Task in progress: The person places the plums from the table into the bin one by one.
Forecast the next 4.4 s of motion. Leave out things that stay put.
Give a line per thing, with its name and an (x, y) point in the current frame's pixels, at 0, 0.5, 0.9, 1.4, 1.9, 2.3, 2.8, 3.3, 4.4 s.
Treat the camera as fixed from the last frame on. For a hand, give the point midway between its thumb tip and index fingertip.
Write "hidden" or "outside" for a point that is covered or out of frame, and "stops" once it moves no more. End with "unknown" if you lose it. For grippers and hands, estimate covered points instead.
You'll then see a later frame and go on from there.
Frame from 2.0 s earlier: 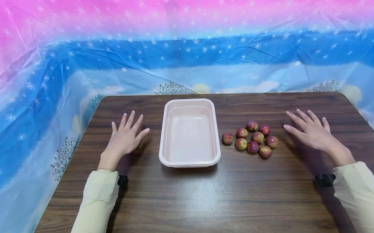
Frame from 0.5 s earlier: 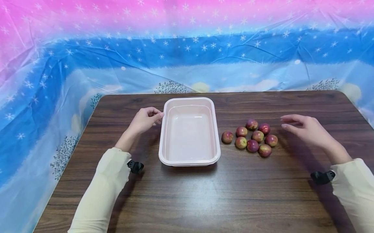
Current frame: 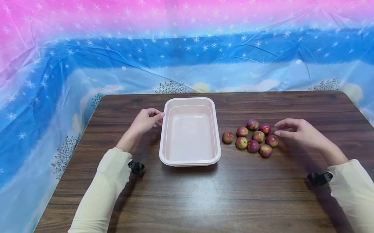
red-yellow plum: (272, 140) (271, 140) (271, 141) (272, 140) (276, 130) (268, 120) (251, 113) (235, 109) (203, 116)
right hand: (267, 129) (266, 136) (265, 137) (267, 136) (270, 126) (262, 117) (246, 110) (230, 107) (200, 113)

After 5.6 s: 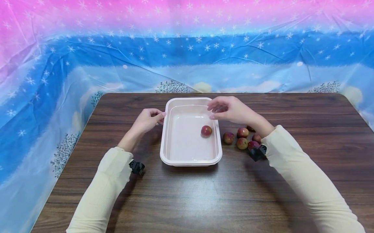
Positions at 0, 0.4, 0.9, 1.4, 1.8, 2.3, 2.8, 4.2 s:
right hand: (205, 113) (212, 112) (228, 110) (247, 111) (254, 114) (258, 120) (259, 125) (259, 126)

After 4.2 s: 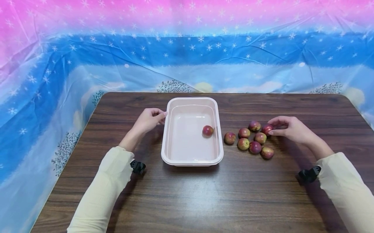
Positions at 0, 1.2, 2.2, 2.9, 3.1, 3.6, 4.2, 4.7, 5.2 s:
red plum: (268, 130) (255, 110) (223, 107) (209, 118) (206, 122) (178, 132) stops
right hand: (261, 127) (250, 109) (219, 106) (206, 116) (205, 115) (209, 113) (224, 111) (242, 112) (255, 117)

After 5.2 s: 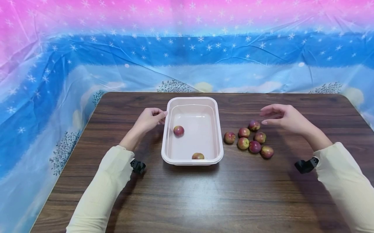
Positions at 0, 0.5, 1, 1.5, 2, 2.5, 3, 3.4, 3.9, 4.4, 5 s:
yellow-red plum: (267, 152) (267, 152) (267, 152) (267, 152) (266, 152) (267, 152) (267, 152) (268, 151) (270, 150) (270, 141) (268, 127)
right hand: (255, 117) (262, 124) (266, 138) (264, 144) (262, 147) (261, 147) (261, 147) (262, 146) (265, 145) (265, 137) (264, 125)

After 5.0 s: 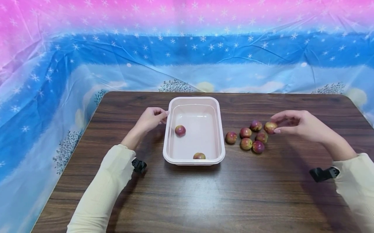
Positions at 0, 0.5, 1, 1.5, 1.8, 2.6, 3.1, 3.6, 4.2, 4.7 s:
yellow-red plum: (271, 127) (261, 120) (245, 120) (232, 118) (225, 117) (215, 118) (191, 132) stops
right hand: (266, 125) (256, 118) (240, 117) (228, 115) (222, 114) (212, 116) (212, 115) (218, 115) (231, 114) (245, 117)

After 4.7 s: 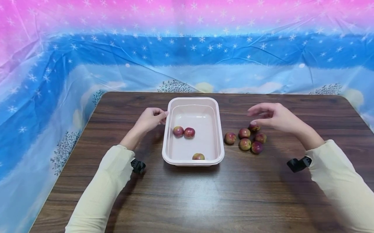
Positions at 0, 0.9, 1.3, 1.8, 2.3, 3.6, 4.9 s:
red-green plum: (260, 138) (260, 138) (260, 138) (261, 138) (261, 138) (263, 136) (259, 121)
right hand: (244, 117) (255, 128) (256, 132) (255, 134) (255, 134) (257, 133) (253, 118)

